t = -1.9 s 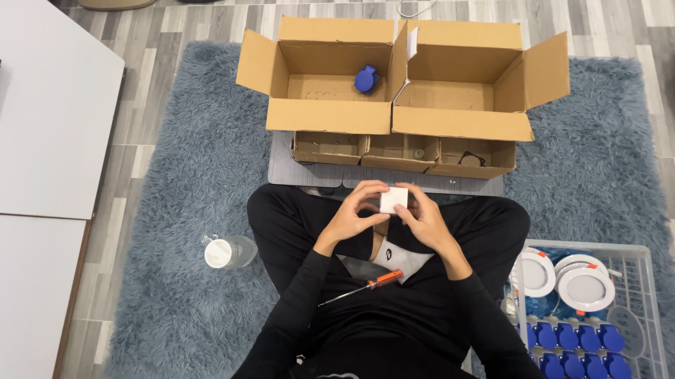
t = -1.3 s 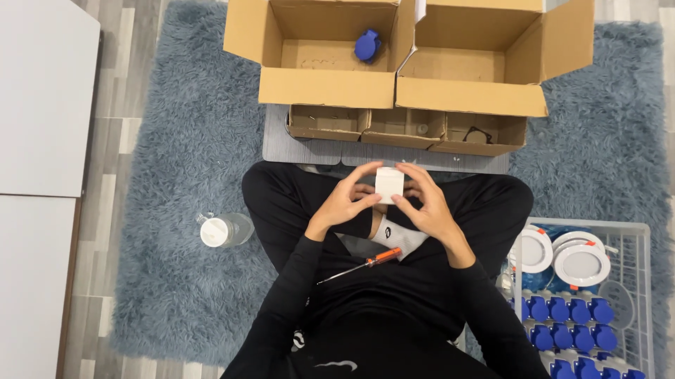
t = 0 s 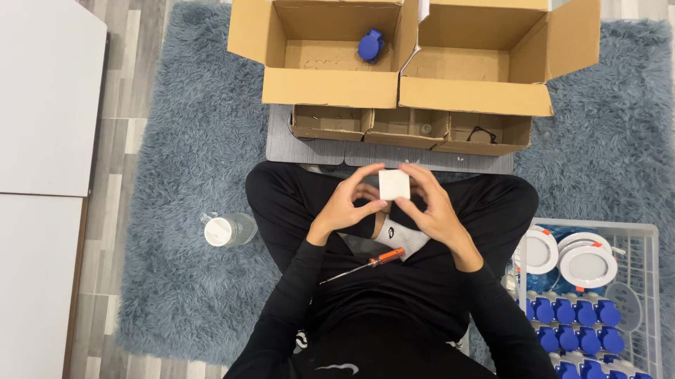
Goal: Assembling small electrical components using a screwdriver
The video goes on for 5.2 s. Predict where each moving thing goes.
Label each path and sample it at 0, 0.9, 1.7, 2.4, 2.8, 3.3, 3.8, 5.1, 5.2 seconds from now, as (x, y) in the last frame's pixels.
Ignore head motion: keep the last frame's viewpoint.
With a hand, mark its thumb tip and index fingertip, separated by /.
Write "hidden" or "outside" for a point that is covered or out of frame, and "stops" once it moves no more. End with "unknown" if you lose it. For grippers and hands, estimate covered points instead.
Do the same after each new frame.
white square plastic housing: (393, 184) (444, 54) (419, 47) (400, 43) stops
white socket with blue cap: hidden hidden hidden hidden hidden (579, 307) (401, 192) (371, 149) (368, 150)
left hand: (385, 205)/(383, 166) (387, 214)/(388, 206) (385, 209)/(383, 201) (389, 216)/(384, 205) (390, 214)/(390, 203) (390, 212)/(392, 201) (393, 211)/(392, 175) (364, 152)/(371, 138) (362, 152)/(369, 139)
right hand: (397, 199)/(401, 166) (458, 64)/(476, 29) (475, 82)/(495, 56) (544, 340)/(578, 337) unknown

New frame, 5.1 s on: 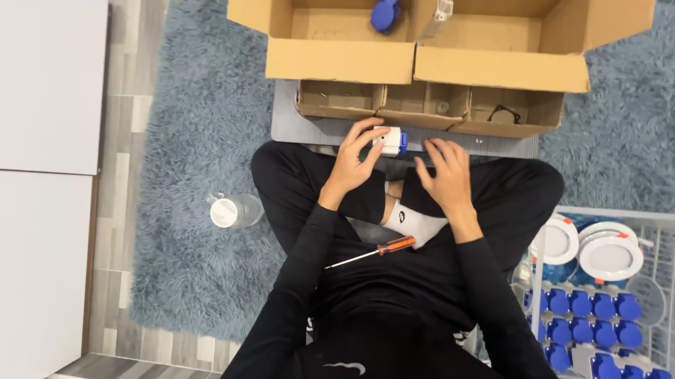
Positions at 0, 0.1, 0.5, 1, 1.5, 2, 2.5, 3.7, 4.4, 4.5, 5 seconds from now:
orange-handled screwdriver: (377, 252) (377, 252) (377, 252) (377, 252) (377, 252) (377, 252) (377, 252) (377, 252) (370, 255) (371, 253) (436, 204)
small round white plug: hidden hidden hidden (384, 146) (382, 143) (382, 142) hidden (402, 111) stops
left hand: (383, 145)/(391, 130) (381, 144)/(388, 131) (387, 144)/(384, 136) (388, 148)/(395, 138) (396, 149)/(385, 138) (390, 150)/(383, 139) (387, 150)/(393, 140) (403, 161)/(402, 143) stops
right hand: (417, 157)/(425, 141) (423, 155)/(432, 142) (430, 154)/(438, 142) (382, 161)/(396, 134) (380, 161)/(395, 134) (380, 161)/(395, 135) (380, 160)/(396, 134) (392, 166)/(409, 132) (382, 257)/(375, 246) (388, 255)/(381, 245) (467, 209)/(460, 198)

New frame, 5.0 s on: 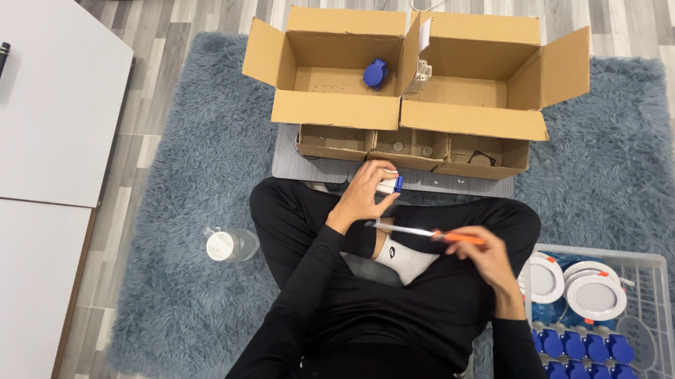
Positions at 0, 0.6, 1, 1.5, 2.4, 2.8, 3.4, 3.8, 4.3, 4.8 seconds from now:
orange-handled screwdriver: (432, 234) (455, 214) (457, 212) (453, 212) (454, 211) (454, 211) (459, 214) (467, 213) (467, 209) (466, 203)
left hand: (397, 194)/(396, 176) (394, 197)/(394, 178) (395, 196)/(395, 178) (394, 196)/(393, 178) (390, 198)/(393, 179) (390, 198)/(393, 180) (394, 197)/(393, 178) (399, 194)/(395, 177) (393, 180)/(400, 177) (366, 160)/(367, 154)
right hand: (461, 241)/(455, 230) (491, 221)/(487, 214) (490, 219)/(487, 213) (488, 215)/(478, 212) (477, 219)/(478, 208) (482, 212)/(479, 204) (483, 217)/(480, 212) (491, 220)/(491, 212) stops

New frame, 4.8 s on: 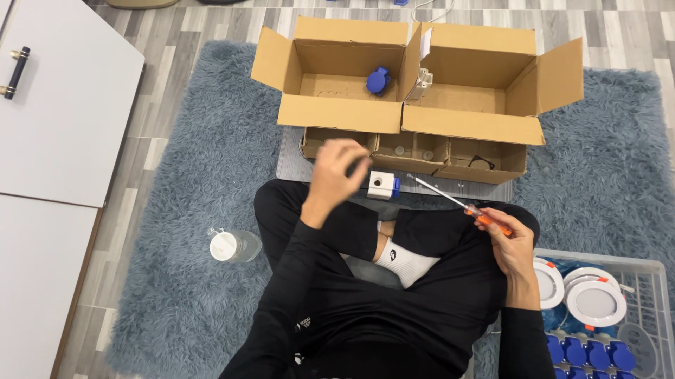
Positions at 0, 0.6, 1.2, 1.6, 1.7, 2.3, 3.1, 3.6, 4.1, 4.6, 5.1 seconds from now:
orange-handled screwdriver: (465, 206) (464, 210) (457, 214) stops
left hand: (368, 162)/(369, 156) (388, 199)/(399, 177) (393, 204)/(396, 193) (397, 196)/(396, 192) (396, 196)/(398, 190) (396, 196)/(400, 186) (392, 199)/(399, 187) stops
right hand: (491, 224)/(490, 212) (501, 217)/(495, 209) (492, 218)/(486, 212) (490, 217)/(481, 214) (488, 217)/(478, 216) (474, 227)/(479, 209) (483, 215)/(475, 211) (484, 215)/(475, 211) (487, 216)/(476, 212) (487, 216)/(479, 210) (481, 221)/(484, 209)

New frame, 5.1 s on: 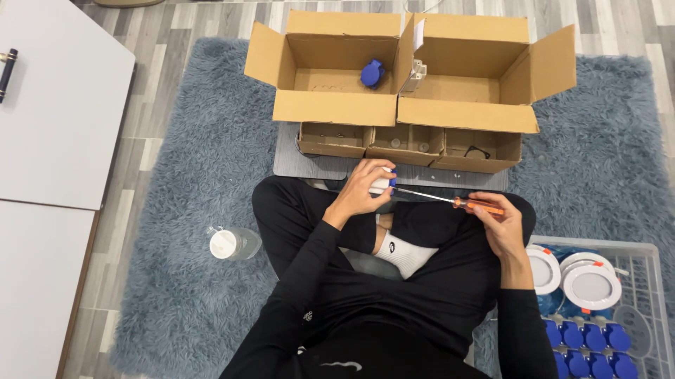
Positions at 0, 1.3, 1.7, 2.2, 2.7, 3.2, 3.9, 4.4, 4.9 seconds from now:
orange-handled screwdriver: (452, 201) (452, 203) (454, 203) (454, 202) (456, 202) (457, 205) (464, 204) (469, 202) (539, 229)
left hand: (392, 190)/(393, 177) (392, 192)/(394, 177) (393, 189)/(395, 176) (393, 187)/(395, 174) (393, 190)/(395, 176) (393, 191)/(395, 178) (396, 181)/(402, 177) (347, 137)/(344, 137) (430, 215)/(427, 201)
right hand: (477, 205)/(479, 194) (481, 203)/(475, 197) (479, 207)/(480, 199) (483, 200)/(475, 196) (475, 211)/(480, 198) (476, 213)/(479, 204) (482, 215)/(486, 207) (490, 218)/(496, 212) (548, 245)/(548, 229)

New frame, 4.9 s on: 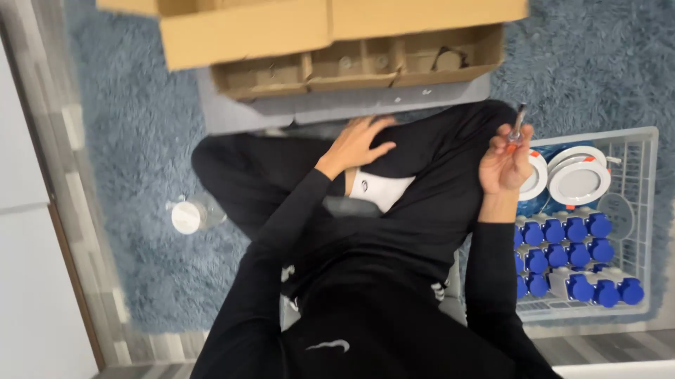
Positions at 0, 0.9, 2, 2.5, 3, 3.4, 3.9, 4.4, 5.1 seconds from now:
white socket with blue cap: hidden hidden (393, 142) (360, 97) (359, 88) (356, 88) (361, 92) stops
orange-handled screwdriver: (517, 128) (499, 120) (524, 137) (471, 115) (454, 118) (456, 110) (456, 105) (450, 109) (442, 106)
left hand: (390, 144)/(386, 125) (457, 91)/(438, 89) (415, 167)/(396, 119) (382, 114)/(363, 81) (386, 105)/(376, 73) (370, 100)/(373, 91) (372, 104)/(371, 96) (367, 107)/(371, 97) (367, 109)/(371, 101)
right hand: (526, 146)/(527, 127) (526, 108)/(515, 106) (546, 142)/(540, 134) (507, 124)/(507, 115) (495, 118)/(489, 109) (494, 111)/(489, 101) (494, 108)/(491, 99) (486, 110)/(486, 104) (474, 103)/(470, 95)

